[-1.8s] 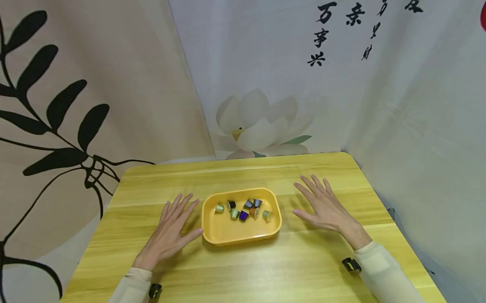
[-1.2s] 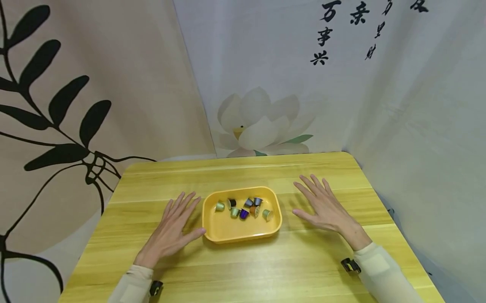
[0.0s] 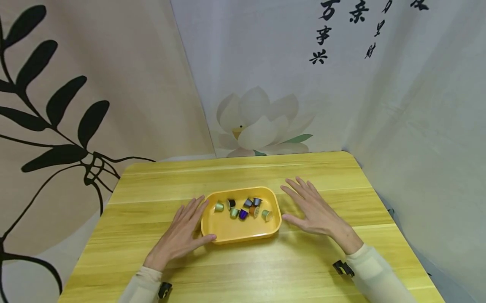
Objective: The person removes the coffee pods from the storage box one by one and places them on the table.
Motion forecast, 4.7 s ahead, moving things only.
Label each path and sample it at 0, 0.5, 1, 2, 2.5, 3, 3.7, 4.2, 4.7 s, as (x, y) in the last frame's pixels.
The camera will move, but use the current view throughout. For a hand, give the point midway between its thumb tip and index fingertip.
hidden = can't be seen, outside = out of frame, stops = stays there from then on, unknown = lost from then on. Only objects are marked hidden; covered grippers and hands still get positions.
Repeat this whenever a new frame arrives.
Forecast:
right hand: (277, 201) (273, 203) (262, 205) (249, 211) (248, 215) (249, 220) stops

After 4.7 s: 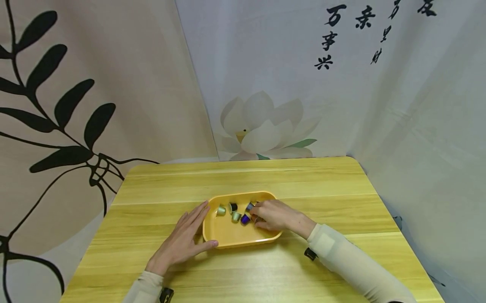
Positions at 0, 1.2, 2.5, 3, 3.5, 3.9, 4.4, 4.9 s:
copper-orange coffee pod: (257, 219) (260, 216) (273, 203) (286, 198) (296, 195) (298, 196) (298, 199) (297, 201)
right hand: (250, 223) (252, 222) (262, 205) (277, 200) (286, 196) (289, 197) (289, 201) (288, 203)

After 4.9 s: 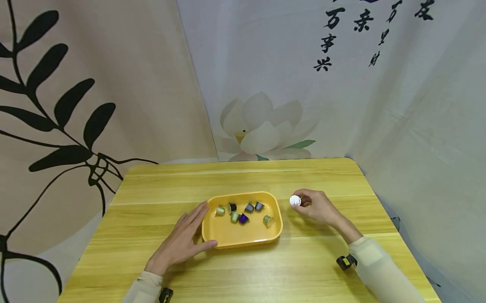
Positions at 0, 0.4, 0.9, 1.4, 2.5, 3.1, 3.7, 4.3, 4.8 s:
right hand: (287, 203) (288, 204) (287, 203) (285, 205) (285, 200) (286, 196) (281, 192) (269, 198) (262, 203)

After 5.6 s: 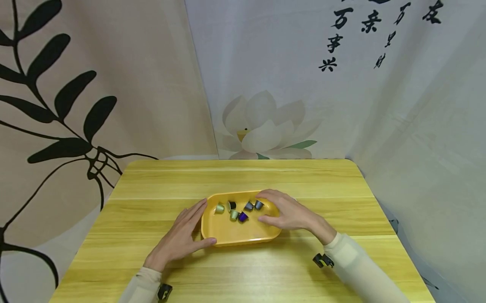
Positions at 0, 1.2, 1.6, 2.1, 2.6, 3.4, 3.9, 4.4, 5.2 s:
purple coffee pod: (243, 217) (243, 217) (243, 217) (243, 217) (247, 218) (254, 215) (254, 213) (256, 209) (274, 200)
right hand: (252, 207) (242, 222) (241, 223) (238, 220) (240, 221) (244, 218) (244, 213) (247, 210) (265, 203)

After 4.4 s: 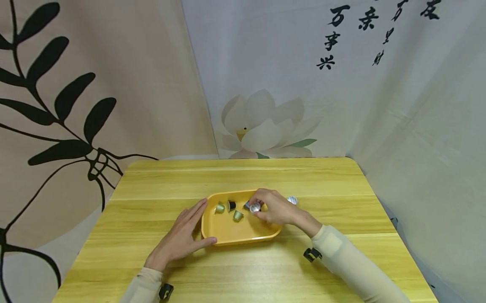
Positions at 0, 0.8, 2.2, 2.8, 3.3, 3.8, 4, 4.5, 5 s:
purple coffee pod: (255, 209) (273, 199) (305, 191) (308, 198) (307, 201) stops
right hand: (246, 209) (264, 202) (296, 192) (300, 197) (298, 200) (296, 201) (296, 200) (296, 199) (297, 194)

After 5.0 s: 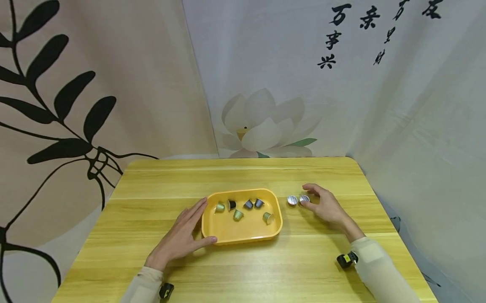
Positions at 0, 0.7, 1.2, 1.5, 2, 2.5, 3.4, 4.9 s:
right hand: (297, 194) (294, 190) (286, 192) (279, 195) (270, 197) (263, 199) (254, 211) (258, 218)

